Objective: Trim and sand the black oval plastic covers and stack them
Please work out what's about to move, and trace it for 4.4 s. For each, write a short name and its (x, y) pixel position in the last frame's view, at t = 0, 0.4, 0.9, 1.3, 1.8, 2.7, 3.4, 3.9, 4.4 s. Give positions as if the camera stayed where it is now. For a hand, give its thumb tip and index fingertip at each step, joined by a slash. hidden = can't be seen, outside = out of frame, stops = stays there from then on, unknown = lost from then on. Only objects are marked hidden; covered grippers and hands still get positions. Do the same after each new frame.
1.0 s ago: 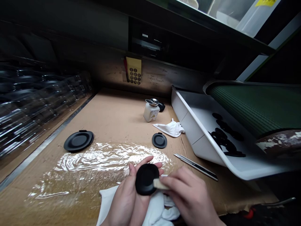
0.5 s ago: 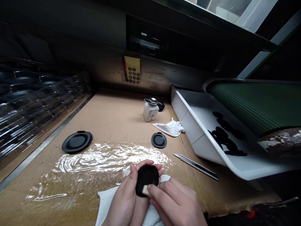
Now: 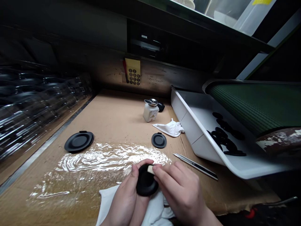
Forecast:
black oval plastic cover: (147, 180) (143, 186) (149, 182) (149, 182) (147, 178) (148, 178) (145, 176) (144, 175) (142, 178)
beige half-round sanding pad: (152, 169) (142, 159) (157, 176) (178, 164) (149, 189) (155, 168) (179, 183) stops
silver and black utility knife: (196, 166) (196, 166) (196, 166) (196, 166) (196, 166) (196, 166) (179, 156) (180, 154) (174, 156)
left hand: (136, 162)/(151, 160) (140, 164)/(150, 160) (138, 163)/(155, 159) (139, 164)/(155, 161) (137, 164)/(151, 160) (139, 162)/(151, 159) (135, 163)/(143, 154) (136, 166)/(145, 156) (136, 167)/(143, 157)
right hand: (159, 178)/(152, 170) (148, 160)/(144, 153) (170, 176)/(160, 171) (186, 169)/(178, 162) (155, 191)/(150, 184) (167, 176)/(159, 167) (185, 160)/(180, 153) (184, 158)/(180, 153) (179, 160)/(175, 154)

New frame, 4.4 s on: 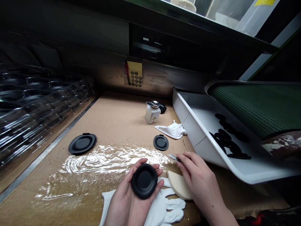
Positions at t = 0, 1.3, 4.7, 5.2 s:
black oval plastic cover: (144, 181) (162, 198) (153, 183) (151, 182)
silver and black utility knife: (176, 159) (197, 166) stops
left hand: (138, 170)/(145, 160) (150, 178)/(161, 169) unknown
right hand: (182, 163)/(177, 157) (168, 177)/(160, 175) (154, 186)/(152, 167) (179, 193)/(176, 175)

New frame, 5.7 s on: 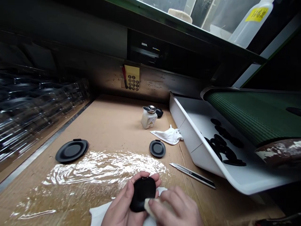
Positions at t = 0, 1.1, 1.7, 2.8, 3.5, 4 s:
beige half-round sanding pad: (150, 205) (148, 212) (137, 193) (155, 188) (153, 171) (175, 192)
silver and black utility knife: (193, 175) (193, 175) (193, 175) (193, 175) (193, 175) (175, 165)
left hand: (131, 177)/(146, 173) (134, 176)/(149, 174) (132, 175)/(148, 174) (136, 176)/(151, 175) (135, 176)/(149, 171) (132, 176)/(144, 165)
right hand: (157, 204)/(149, 200) (155, 215)/(147, 211) (144, 193)/(136, 188) (162, 195)/(156, 188) (153, 169)/(150, 161) (181, 180)/(173, 170)

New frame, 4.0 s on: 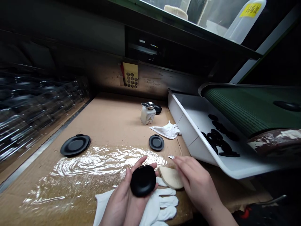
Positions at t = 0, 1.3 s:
black oval plastic cover: (143, 181) (136, 178)
silver and black utility knife: (173, 158) (137, 175)
left hand: (132, 166)/(144, 157) (130, 170)/(137, 159)
right hand: (178, 169)/(171, 161) (147, 181)/(142, 170)

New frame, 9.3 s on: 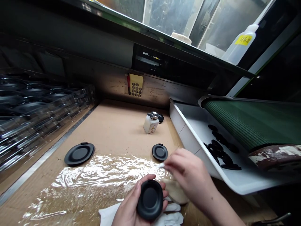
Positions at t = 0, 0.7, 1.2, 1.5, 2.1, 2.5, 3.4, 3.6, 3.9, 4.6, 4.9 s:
black oval plastic cover: hidden (151, 201) (148, 199) stops
beige half-round sanding pad: (175, 191) (175, 191) (175, 191) (175, 191) (175, 191) (175, 191) (175, 191) (175, 191) (175, 191) (181, 187) (157, 220)
white wiping cloth: (163, 166) (167, 170) (167, 137) (177, 146) (177, 146) (168, 137) (169, 136) (166, 137) (178, 149) stops
right hand: (167, 162)/(165, 166) (170, 168)/(169, 172) (166, 138)/(168, 137) (177, 157)/(173, 157) (181, 160)/(177, 158) (168, 135)/(170, 137) (171, 137)/(173, 142) (168, 136)/(169, 138) (175, 148)/(172, 148) (181, 191)/(175, 178) (164, 215)/(157, 206)

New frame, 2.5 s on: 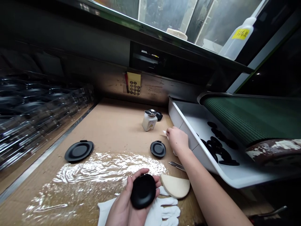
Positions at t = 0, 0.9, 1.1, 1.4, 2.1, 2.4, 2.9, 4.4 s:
beige half-round sanding pad: (175, 186) (175, 186) (175, 186) (175, 186) (176, 181) (150, 211) (167, 174) (155, 202)
white wiping cloth: (166, 134) (165, 133) (163, 134) (175, 145) stops
right hand: (166, 132)/(168, 134) (168, 134)/(170, 138) (166, 133)/(167, 135) (172, 144)/(169, 144) (177, 185)/(171, 173) (160, 207)/(152, 199) (167, 176)/(162, 169) (160, 208)/(153, 204)

